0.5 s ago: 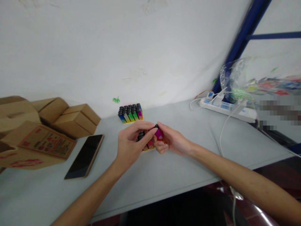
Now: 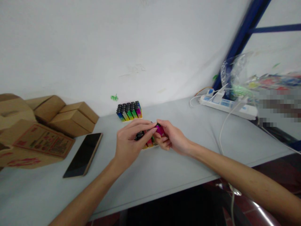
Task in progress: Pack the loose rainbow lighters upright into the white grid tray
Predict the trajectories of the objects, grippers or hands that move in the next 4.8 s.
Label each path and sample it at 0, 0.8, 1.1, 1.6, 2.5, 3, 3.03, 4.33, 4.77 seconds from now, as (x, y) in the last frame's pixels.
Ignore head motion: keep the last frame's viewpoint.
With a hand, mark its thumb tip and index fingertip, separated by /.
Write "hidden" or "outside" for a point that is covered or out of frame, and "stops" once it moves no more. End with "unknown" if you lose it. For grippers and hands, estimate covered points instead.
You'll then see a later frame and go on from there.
magenta rainbow lighter: (160, 131) (160, 129) (160, 127) (166, 123) (166, 119) (163, 118) (163, 118) (160, 138) (157, 139)
left hand: (155, 131)/(158, 126) (155, 129)/(154, 125) (151, 127)/(150, 120) (112, 114)/(113, 113) (120, 125)/(121, 123) (118, 125)/(119, 123) (118, 125)/(119, 123) (117, 124)/(120, 125) (118, 125)/(121, 127)
right hand: (155, 121)/(160, 135) (155, 116)/(161, 135) (156, 119)/(162, 134) (162, 117)/(166, 127) (164, 106)/(163, 125) (160, 111)/(153, 113) (159, 112)/(153, 112) (153, 144)/(157, 137) (152, 143)/(156, 134)

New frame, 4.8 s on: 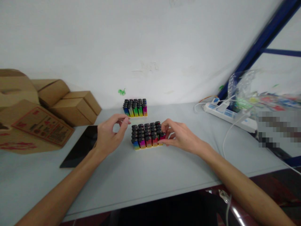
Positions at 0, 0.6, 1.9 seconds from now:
left hand: (127, 119)/(129, 122) (141, 134)/(141, 119) unknown
right hand: (159, 142)/(164, 133) (159, 148)/(156, 121) (160, 146)/(159, 112)

